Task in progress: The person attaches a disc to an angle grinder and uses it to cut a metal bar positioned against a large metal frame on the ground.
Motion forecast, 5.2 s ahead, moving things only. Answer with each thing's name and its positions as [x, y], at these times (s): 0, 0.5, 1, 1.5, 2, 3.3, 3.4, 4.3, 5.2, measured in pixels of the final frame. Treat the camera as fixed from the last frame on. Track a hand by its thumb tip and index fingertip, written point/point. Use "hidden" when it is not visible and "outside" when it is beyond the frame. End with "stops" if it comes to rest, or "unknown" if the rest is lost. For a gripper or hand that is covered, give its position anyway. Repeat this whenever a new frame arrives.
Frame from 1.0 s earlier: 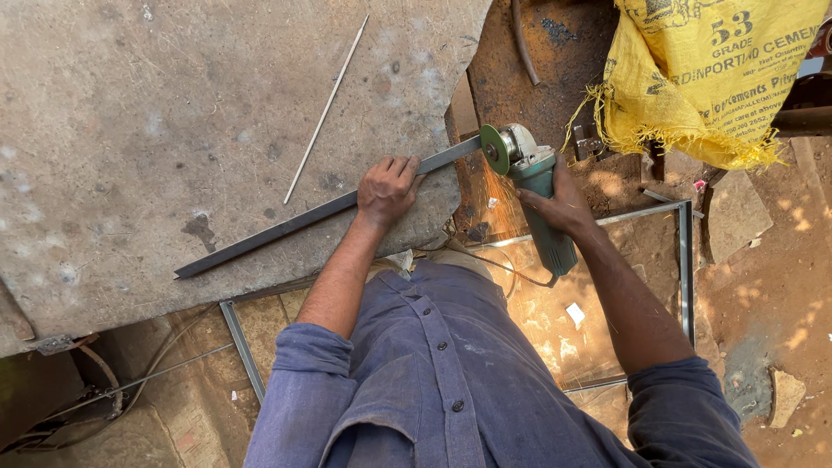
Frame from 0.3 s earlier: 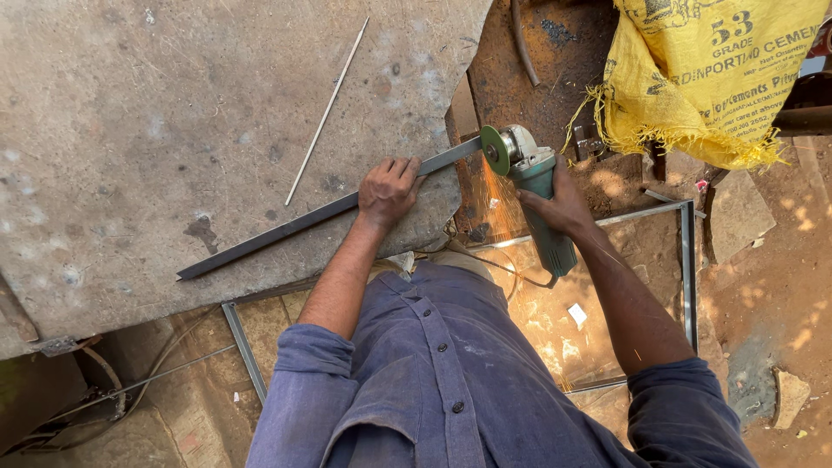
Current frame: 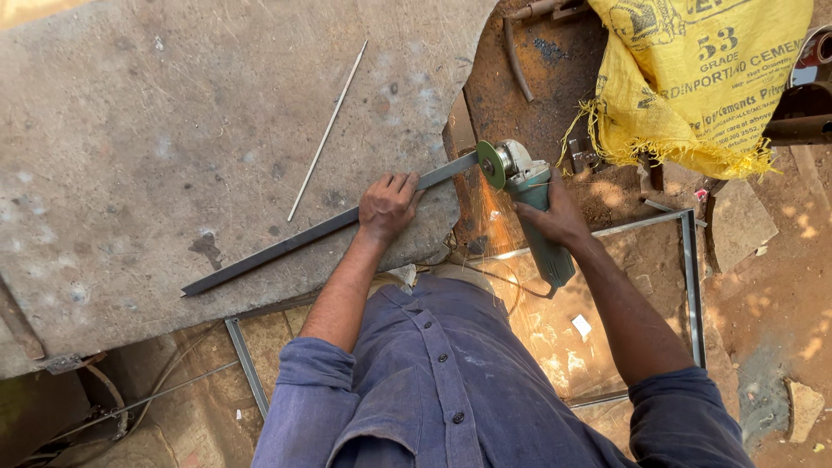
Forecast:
green angle grinder: [534, 211] [533, 211] [534, 210] [533, 210] [533, 204] [549, 207] [545, 207] [538, 202] [555, 198]
grey metal bar: [330, 225] [330, 226] [329, 225] [330, 226] [329, 225] [338, 213] [340, 214] [346, 215] [353, 215]
left hand: [420, 194]/[414, 175] [421, 192]/[414, 175] [422, 195]/[414, 176] [422, 195]/[414, 176] [422, 195]/[416, 178] [427, 187]/[414, 165] [429, 188]/[416, 165] [434, 185]/[422, 168] [439, 187]/[429, 166]
right hand: [517, 209]/[540, 173] [517, 210]/[542, 171] [517, 210]/[540, 172] [517, 210]/[545, 168] [518, 205]/[539, 163] [523, 224]/[579, 165] [518, 224]/[571, 164] [515, 221]/[565, 159] [528, 208]/[588, 149]

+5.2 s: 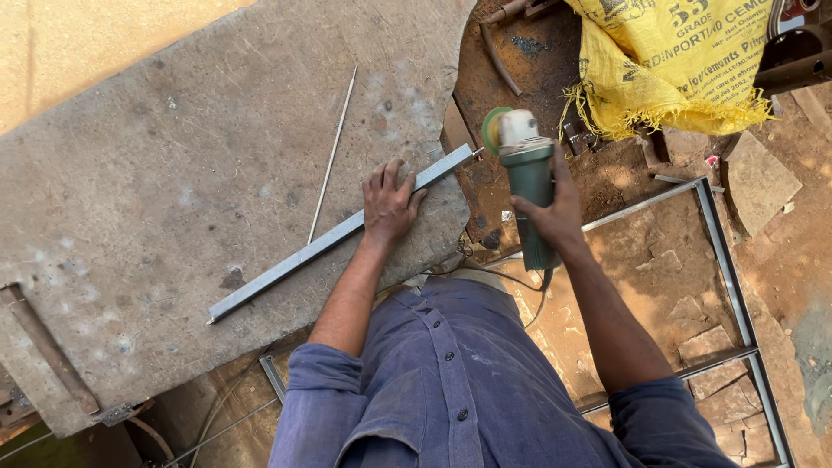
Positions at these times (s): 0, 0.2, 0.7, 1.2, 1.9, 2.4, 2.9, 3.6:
green angle grinder: [528, 186] [549, 191] [412, 211] [181, 380] [162, 379] [194, 384] hidden hidden
grey metal bar: [342, 231] [345, 237] [345, 237] [358, 250] [349, 250] [227, 346] outside outside
left hand: [423, 194]/[410, 176] [476, 240]/[462, 198] [451, 301]/[443, 260] [272, 366]/[242, 367] [236, 330]/[214, 347] [374, 446]/[382, 457] [500, 433]/[517, 418] outside
right hand: [511, 201]/[558, 137] [551, 195]/[563, 150] [432, 200]/[416, 193] [357, 284]/[327, 251] [388, 261]/[388, 250] [306, 335]/[302, 330] [314, 451]/[308, 452] outside

